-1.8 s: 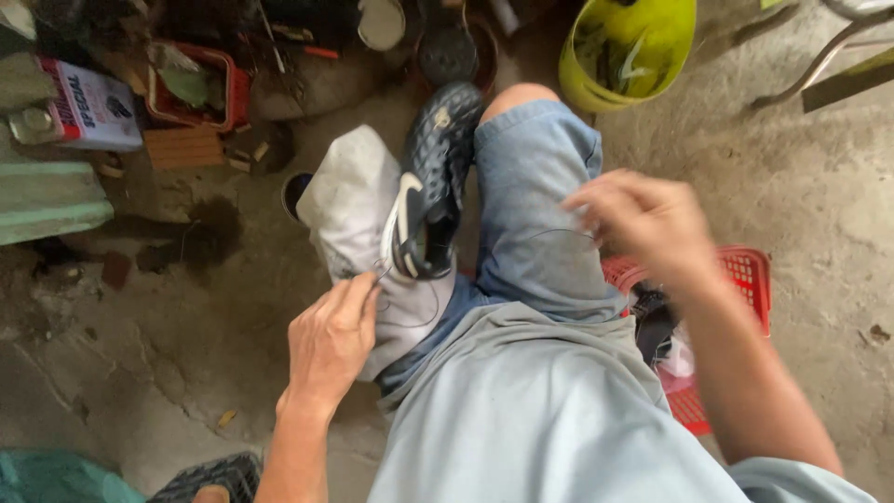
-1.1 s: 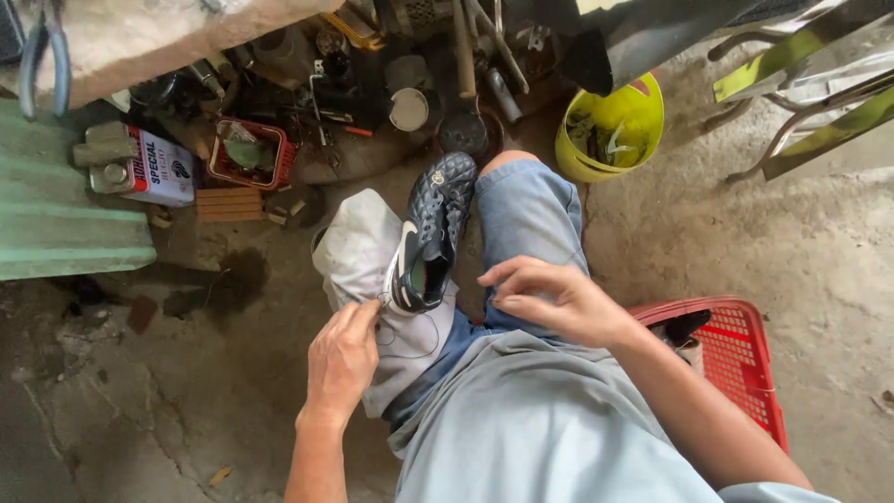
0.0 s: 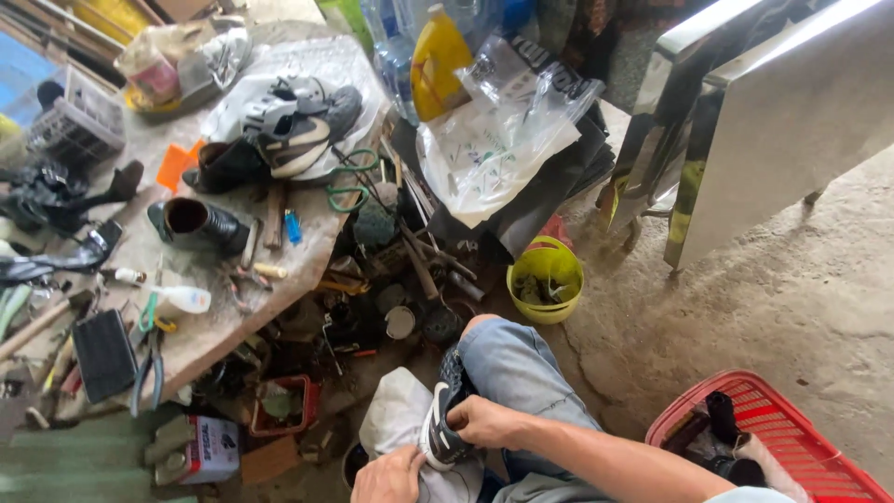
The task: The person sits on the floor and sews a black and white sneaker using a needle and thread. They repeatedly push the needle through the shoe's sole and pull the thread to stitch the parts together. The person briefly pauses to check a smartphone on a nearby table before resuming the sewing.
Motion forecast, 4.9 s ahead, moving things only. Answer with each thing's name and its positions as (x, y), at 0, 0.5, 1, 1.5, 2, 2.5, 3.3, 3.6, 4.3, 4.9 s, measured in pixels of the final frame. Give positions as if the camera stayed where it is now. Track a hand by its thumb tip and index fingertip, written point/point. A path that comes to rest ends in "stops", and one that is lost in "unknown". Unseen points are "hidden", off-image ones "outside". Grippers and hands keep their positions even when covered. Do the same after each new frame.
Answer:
black and white sneaker: (447, 412) (450, 409) (450, 392) (437, 398) (434, 395) (433, 393) (430, 385) (430, 385) (435, 388) (443, 390)
stitching needle (awl): (418, 454) (410, 468) (401, 485) outside (390, 500) (401, 485) (419, 459) (419, 466) (419, 481) (426, 462)
black sewing thread: hidden hidden hidden (431, 473) (431, 478) (423, 469) (454, 465) (458, 467) (445, 455) (443, 455)
right hand: (455, 441)/(451, 446) (461, 425)/(457, 428) (461, 413)/(459, 415) (459, 421)/(462, 417) (462, 414)/(472, 410) (462, 410)/(467, 410) (543, 329)/(557, 328) (541, 334)/(555, 333) (464, 423)/(462, 398) (474, 417)/(474, 402)

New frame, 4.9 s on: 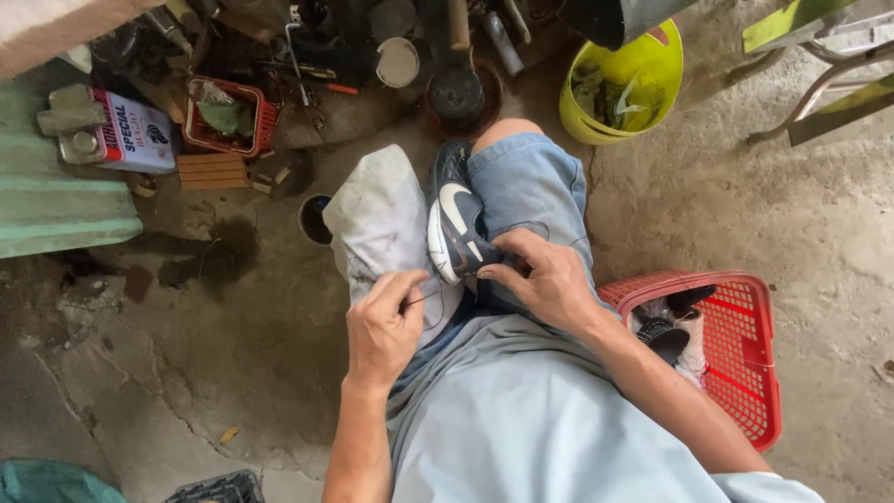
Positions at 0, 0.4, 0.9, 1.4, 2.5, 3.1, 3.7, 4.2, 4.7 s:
stitching needle (awl): (413, 300) (414, 282) (323, 324) (170, 393) (409, 312) hidden hidden (387, 302) (405, 292)
black sewing thread: (436, 299) (434, 280) (432, 299) (387, 282) (438, 296) (528, 241) (510, 247) (411, 273) (390, 285)
left hand: (411, 283)/(426, 278) (426, 274)/(426, 255) (421, 290)/(428, 292) (247, 364)/(254, 365) (435, 303)/(443, 294) (447, 294)/(463, 283) (427, 296)/(442, 287) (392, 321)/(386, 300) (401, 327)/(407, 302)
right hand: (486, 267)/(491, 249) (487, 265)/(489, 246) (487, 264)/(490, 244) (476, 271)/(482, 243) (543, 198)/(547, 221) (626, 154)/(626, 181) (546, 229)/(537, 217) (443, 275)/(454, 266) (432, 273)/(442, 268)

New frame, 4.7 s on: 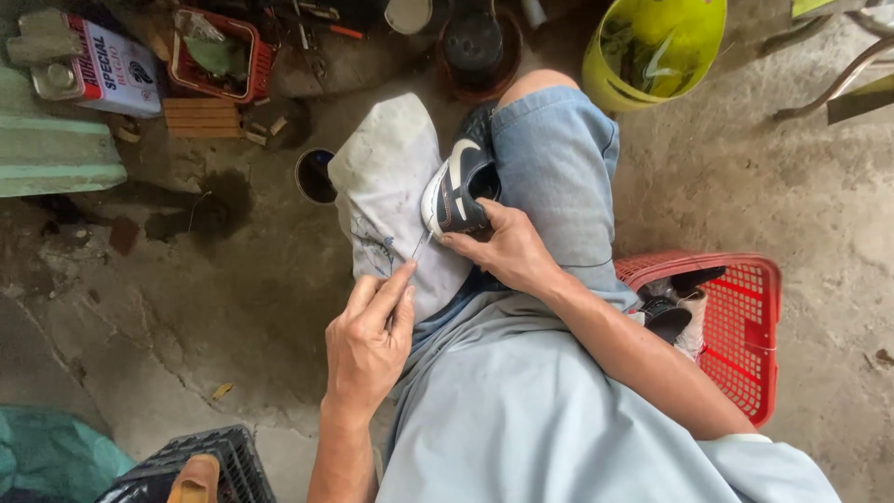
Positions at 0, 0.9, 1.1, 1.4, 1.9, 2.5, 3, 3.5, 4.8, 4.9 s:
black and white sneaker: (462, 182) (458, 180) (455, 180) (453, 177) (455, 182) (450, 192) (423, 218) (427, 220) (448, 218) (446, 215)
stitching needle (awl): (413, 256) (423, 234) (428, 231) (429, 224) (431, 226) (383, 255) (329, 287) (339, 286) (382, 263) (384, 258)
black sewing thread: (391, 251) (391, 251) hidden hidden hidden (384, 265) (360, 302) (363, 315) (405, 280) (406, 278)
left hand: (409, 292)/(416, 267) (403, 268)/(424, 243) (401, 264)/(425, 239) (404, 254)/(429, 230) (418, 249)/(439, 227) (385, 265)/(383, 257) (332, 295)/(329, 294) (343, 294)/(340, 294) (384, 263)/(379, 267) (388, 260)/(381, 264)
right hand: (443, 237)/(454, 232) (448, 233)/(449, 228) (450, 231)/(448, 226) (448, 229)/(446, 222) (449, 228)/(445, 216) (492, 217)/(497, 215) (470, 248)/(464, 221) (545, 307)/(536, 320) (428, 252)/(422, 240) (432, 252)/(424, 239)

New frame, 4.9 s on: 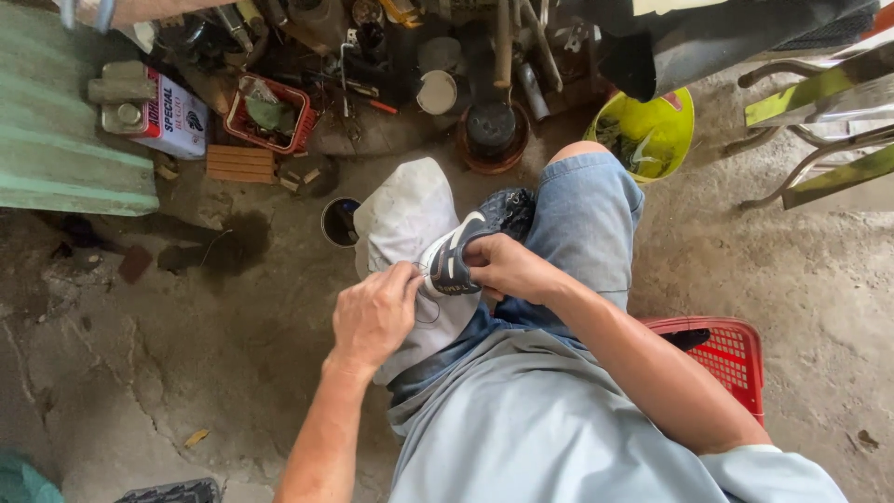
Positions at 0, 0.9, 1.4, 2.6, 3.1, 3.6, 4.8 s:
black and white sneaker: (472, 247) (487, 235) (484, 240) (489, 246) (491, 250) (496, 240) (496, 240)
stitching needle (awl): (416, 278) (453, 267) (365, 297) (409, 389) (443, 330) (467, 289) (447, 298)
black sewing thread: (423, 309) (450, 295) (431, 280) (448, 283) (454, 280) (476, 290) (478, 263)
left hand: (420, 279)/(413, 284) (461, 270)/(437, 276) (398, 306)/(347, 309) (429, 356)/(402, 402) (417, 365)/(385, 414) (473, 278)/(454, 304) (469, 290)/(457, 292)
right hand: (457, 279)/(449, 268) (504, 257)/(489, 247) (500, 252)/(508, 254) (527, 251)/(522, 251) (529, 258)/(523, 257) (667, 213)/(689, 234) (623, 411)/(610, 416)

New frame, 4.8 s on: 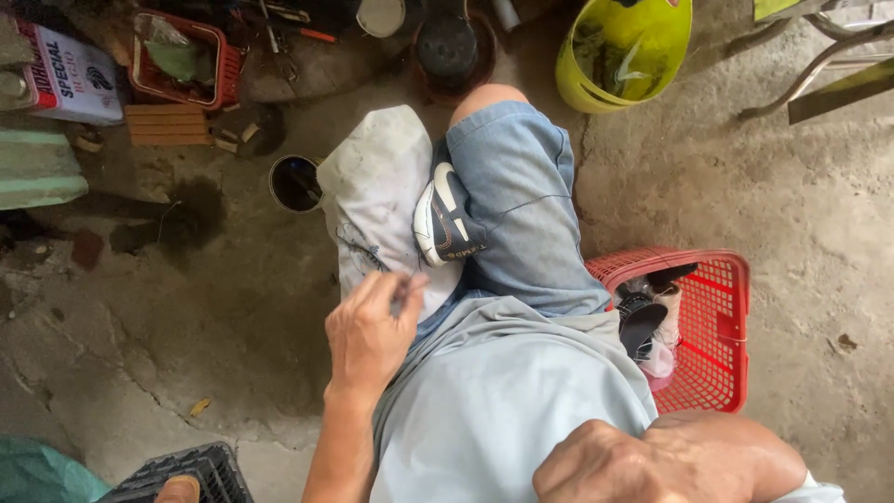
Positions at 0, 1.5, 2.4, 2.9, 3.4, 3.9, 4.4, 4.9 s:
black and white sneaker: (446, 214) (446, 214) (446, 214) (446, 214) (446, 214) (444, 209) (437, 189) (436, 183)
stitching needle (awl): (400, 293) (413, 269) (363, 307) (365, 302) (366, 298) (367, 294) (400, 249) (401, 235)
black sewing thread: (419, 268) (428, 266) (414, 260) (525, 217) (528, 221) (394, 272) (391, 241) (391, 241)
left hand: (423, 282)/(410, 283) (416, 250)/(417, 249) (385, 290)/(365, 254) (434, 276)/(453, 270) (437, 267)/(454, 267) (391, 290)/(366, 262) (388, 290)/(395, 260) (384, 280)/(398, 252)
right hand: (579, 467)/(568, 455) (496, 236)/(489, 208) (576, 211)/(561, 217) (627, 134)/(625, 164) (619, 142)/(615, 169) (435, 255)/(441, 249) (423, 241)/(430, 232) (422, 230)/(421, 220)

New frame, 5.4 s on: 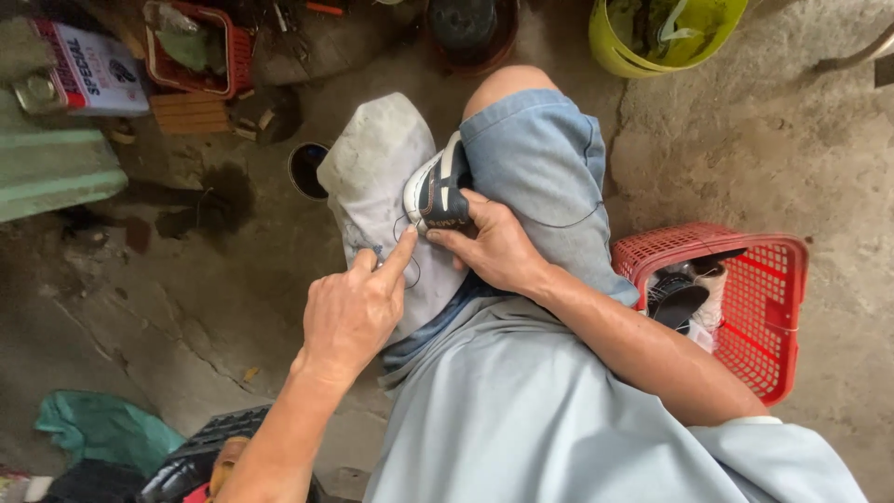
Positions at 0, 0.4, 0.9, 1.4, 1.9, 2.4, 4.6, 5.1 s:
black and white sneaker: (439, 186) (439, 180) (423, 226) (407, 232) (412, 231) (418, 228) hidden hidden
stitching needle (awl): (413, 232) (418, 216) (345, 296) (324, 306) (326, 303) (333, 301) hidden hidden
black sewing thread: (404, 240) (404, 240) (404, 240) (369, 293) (371, 287) (365, 311) hidden hidden
left hand: (389, 272)/(412, 240) (400, 252)/(422, 219) (343, 315)/(343, 298) (316, 322)/(322, 308) (320, 319)/(327, 304) (325, 315)/(331, 302) unknown
right hand: (429, 233)/(422, 216) (430, 226)/(421, 209) (531, 255)/(517, 257) (521, 253)/(505, 248) (520, 279)/(519, 275) (565, 359)/(557, 356) unknown

